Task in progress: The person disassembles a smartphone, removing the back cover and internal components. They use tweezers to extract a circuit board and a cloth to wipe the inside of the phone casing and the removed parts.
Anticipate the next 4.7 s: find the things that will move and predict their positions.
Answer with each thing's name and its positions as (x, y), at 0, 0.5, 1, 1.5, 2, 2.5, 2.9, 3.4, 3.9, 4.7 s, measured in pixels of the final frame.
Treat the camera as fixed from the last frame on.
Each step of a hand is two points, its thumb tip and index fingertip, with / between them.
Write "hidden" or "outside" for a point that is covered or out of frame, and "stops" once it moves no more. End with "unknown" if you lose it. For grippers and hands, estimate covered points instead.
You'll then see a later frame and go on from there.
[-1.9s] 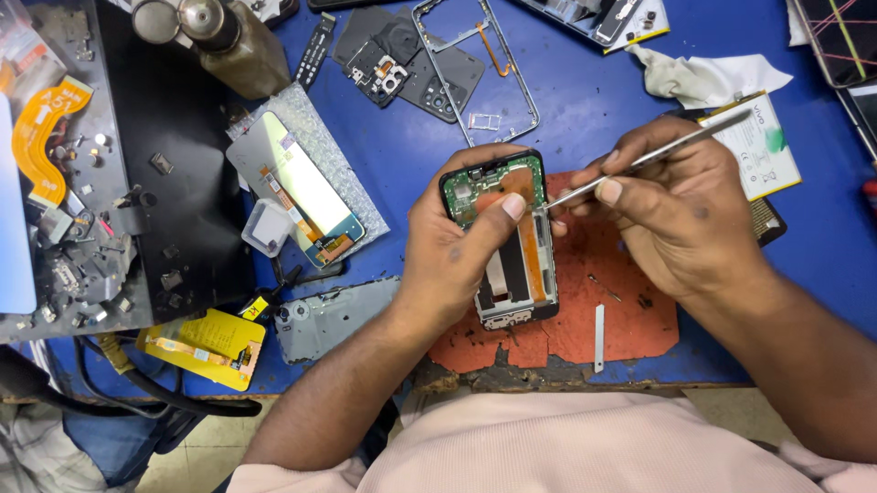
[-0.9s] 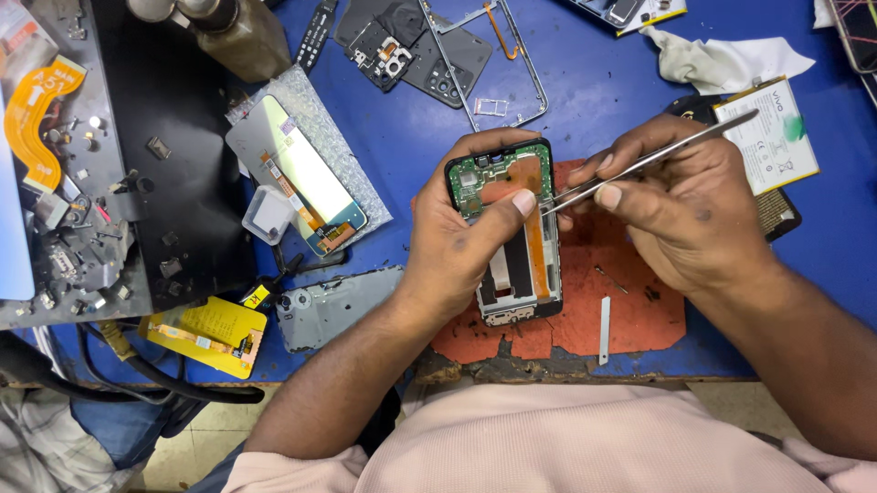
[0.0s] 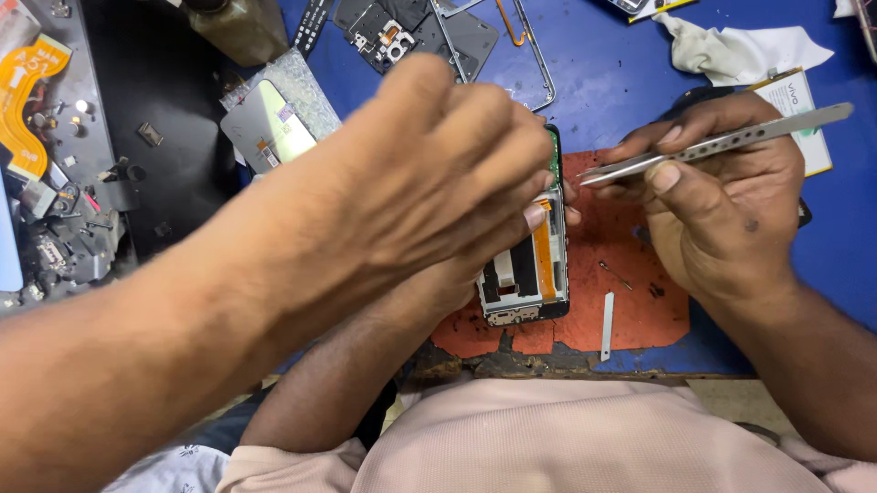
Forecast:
opened smartphone chassis: (521, 230) (520, 234) (511, 225) (517, 225) (514, 232) (510, 245) (510, 240) (519, 232) (515, 235) (460, 194)
metal tweezers: (715, 144) (707, 172) (694, 175) (659, 217) (625, 247) (596, 279) (635, 277) (652, 222) (775, 63) (815, 49)
green circuit board: (545, 159) (546, 167) (502, 165) (508, 160) (509, 162) (514, 167) (511, 167) (525, 162) (616, 92) (662, 73)
left hand: (471, 198)/(478, 152) (470, 197)/(472, 165) (529, 202)/(530, 119) (534, 202)/(521, 123) (527, 205)/(527, 129) (523, 215)/(543, 133) (520, 206)/(531, 126) (537, 201)/(537, 138) (534, 206)/(537, 137) (379, 109)/(466, 88)
right hand: (664, 164)/(676, 143) (639, 173)/(671, 153) (625, 177)/(658, 156) (588, 201)/(609, 187) (578, 245)/(582, 231) (576, 276)/(563, 262) (592, 290)/(589, 258) (592, 163)/(598, 146) (691, 88)/(692, 94) (734, 60)/(741, 62)

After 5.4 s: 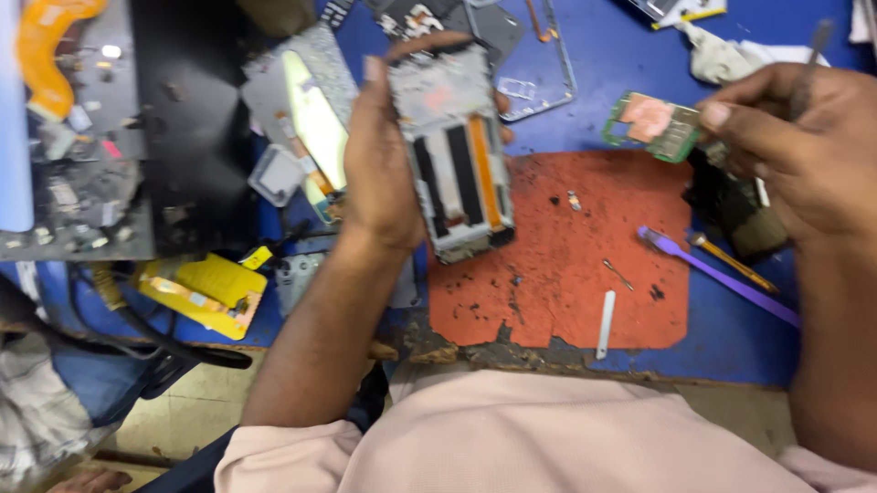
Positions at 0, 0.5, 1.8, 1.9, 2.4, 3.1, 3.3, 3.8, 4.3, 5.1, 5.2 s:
opened smartphone chassis: (454, 153) (440, 145) (500, 184) (508, 180) (523, 188) (512, 189) (504, 189) (499, 183) (516, 190) (527, 197) (522, 196)
metal tweezers: (802, 93) (742, 114) hidden hidden (853, 102) stops
green circuit board: (652, 125) (632, 166) (620, 162) stops
crumpled white cloth: (719, 58) (719, 58) (818, 52) (729, 38) (546, 92) (541, 97) (523, 89) (528, 104) (567, 117) (554, 157) (545, 156)
left hand: (363, 57)/(458, 45) (345, 47)/(453, 52) (418, 71)/(527, 54) (429, 73)/(532, 50) (464, 93)/(552, 87) (450, 94)/(538, 70) (440, 95)/(522, 60) (440, 90)/(527, 68) (454, 90)/(559, 85) (555, 189)/(565, 102) (547, 187)/(558, 102)
right hand: (712, 113)/(712, 112) (676, 145)/(674, 137) (799, 36)/(831, 34) (726, 63)/(756, 41) (560, 127)/(534, 104) (566, 142)/(535, 101) (549, 160)/(510, 102) (574, 156)/(524, 105) (593, 147)/(575, 124) (572, 175)/(568, 142) (564, 175)/(557, 147)

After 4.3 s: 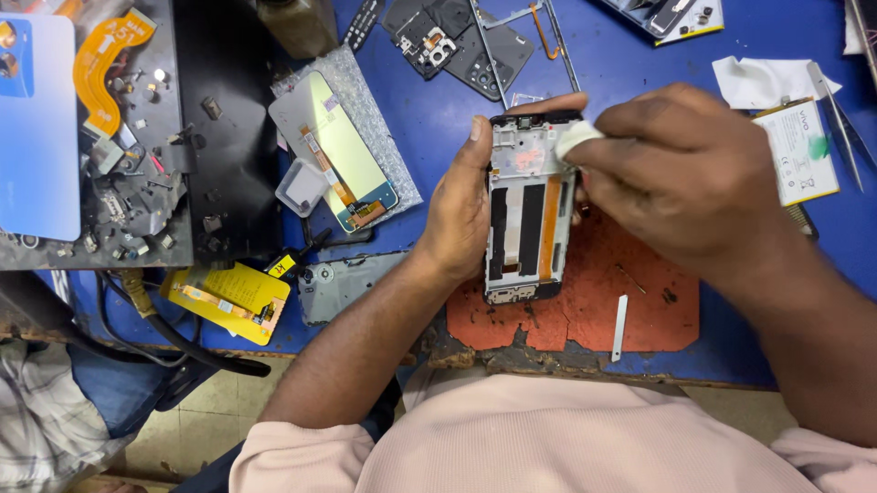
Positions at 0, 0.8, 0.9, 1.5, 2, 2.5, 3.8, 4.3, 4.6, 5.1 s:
opened smartphone chassis: (529, 207) (538, 214) (534, 213) (520, 208) (517, 207) (516, 209) (534, 214) (539, 222) (535, 218) (544, 217)
crumpled white cloth: (577, 140) (565, 176) (557, 176) (545, 182) (543, 167) (548, 163) (626, 140) (601, 141) (630, 127) (597, 159)
left hand: (471, 114)/(569, 110) (565, 206)/(575, 125) (558, 205)/(568, 125) (543, 196)/(555, 115) (540, 191)/(545, 113) (541, 195)/(550, 114) (563, 210)/(569, 113) (572, 215)/(576, 133) (563, 208)/(572, 122) (567, 214)/(571, 134)
right hand: (602, 167)/(585, 146) (582, 194)/(579, 162) (575, 194)/(569, 167) (555, 194)/(555, 166) (557, 193)/(553, 161) (573, 180)/(571, 145) (630, 154)/(642, 130) (620, 149)/(624, 126) (637, 133)/(656, 127) (595, 162)/(620, 147)

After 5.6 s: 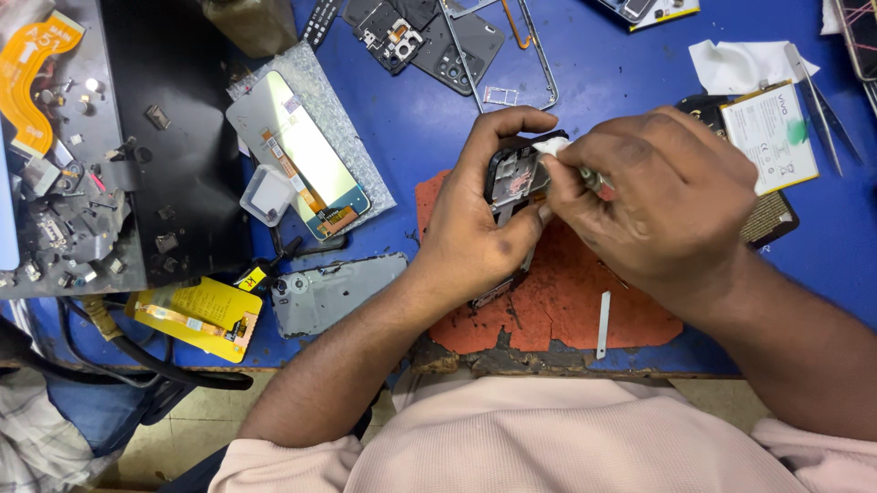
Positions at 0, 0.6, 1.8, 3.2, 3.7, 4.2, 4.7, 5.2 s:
opened smartphone chassis: (518, 205) (516, 203) (515, 148) (522, 177) (534, 203) (545, 188) (549, 201) (551, 218)
crumpled white cloth: (554, 147) (552, 145) (542, 110) (563, 139) (541, 147) (547, 160) (547, 167) (544, 184)
left hand: (540, 204)/(542, 123) (537, 207)/(542, 119) (544, 199)/(494, 103) (438, 137)/(444, 134) (420, 143)/(435, 162) (503, 166)/(500, 133) (505, 191)/(512, 171) (497, 211)/(512, 194)
right hand: (552, 153)/(581, 147) (553, 157)/(577, 150) (600, 158)/(553, 134) (516, 236)/(583, 107) (513, 249)/(578, 112) (520, 245)/(586, 93) (519, 254)/(565, 116) (552, 269)/(540, 114)

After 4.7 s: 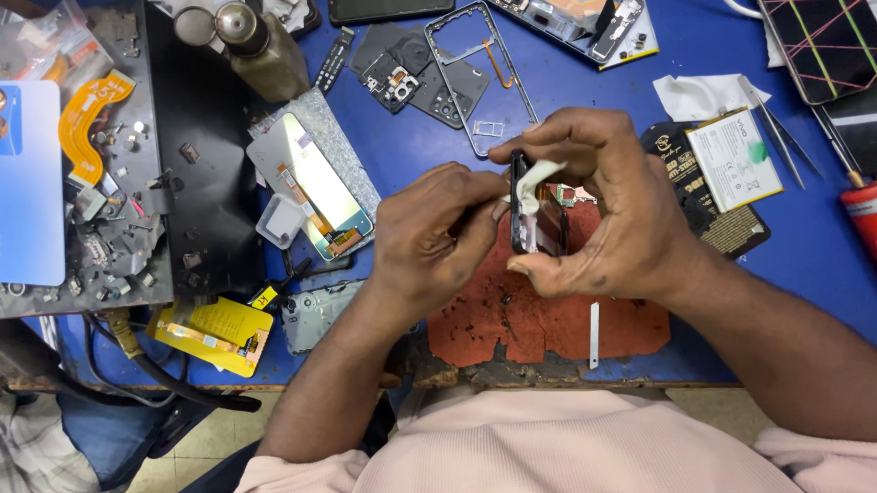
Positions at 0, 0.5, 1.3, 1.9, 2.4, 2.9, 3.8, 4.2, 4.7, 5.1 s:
opened smartphone chassis: (534, 212) (537, 228) (616, 203) (536, 190) (495, 193) (504, 215) (523, 200) (531, 190) stops
crumpled white cloth: (532, 183) (529, 198) (449, 120) (511, 96) (517, 83) (655, 68) (549, 147) (562, 142) (574, 140) (558, 135)
left hand: (497, 206)/(501, 188) (490, 223)/(502, 207) (439, 148)/(438, 134) (473, 166)/(451, 114) (413, 146)/(490, 114) (419, 145)/(520, 129) (465, 164)/(530, 125) (490, 209)/(528, 128) (496, 215)/(529, 127) (487, 218)/(522, 129)
right hand: (511, 262)/(542, 139) (540, 272)/(523, 140) (693, 134)/(558, 78) (524, 232)/(530, 107) (501, 198)/(530, 96) (676, 90)/(692, 71) (559, 159)/(564, 141) (559, 154)/(565, 141) (558, 168)/(550, 142) (550, 170)/(538, 147)

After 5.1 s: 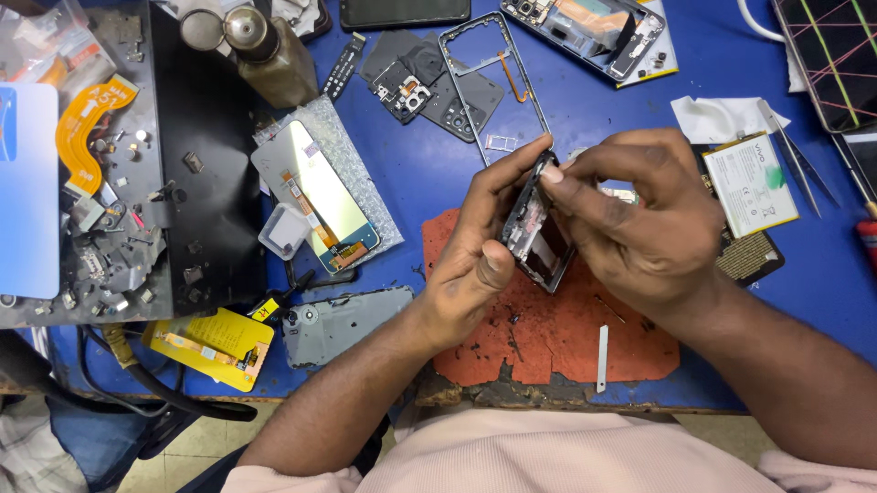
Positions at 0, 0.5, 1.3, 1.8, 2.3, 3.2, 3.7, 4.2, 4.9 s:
crumpled white cloth: (567, 162) (576, 170) (577, 174) (575, 173) (557, 179) (568, 181) (561, 178) stops
left hand: (492, 253)/(530, 152) (508, 270)/(544, 163) (512, 275)/(530, 161) (513, 279)/(529, 160) (501, 270)/(533, 161) (512, 280)/(527, 161) (496, 279)/(530, 164) (485, 273)/(530, 160) (489, 269)/(531, 160)
right hand: (558, 195)/(546, 175) (569, 183)/(592, 174) (548, 204)/(557, 178) stops

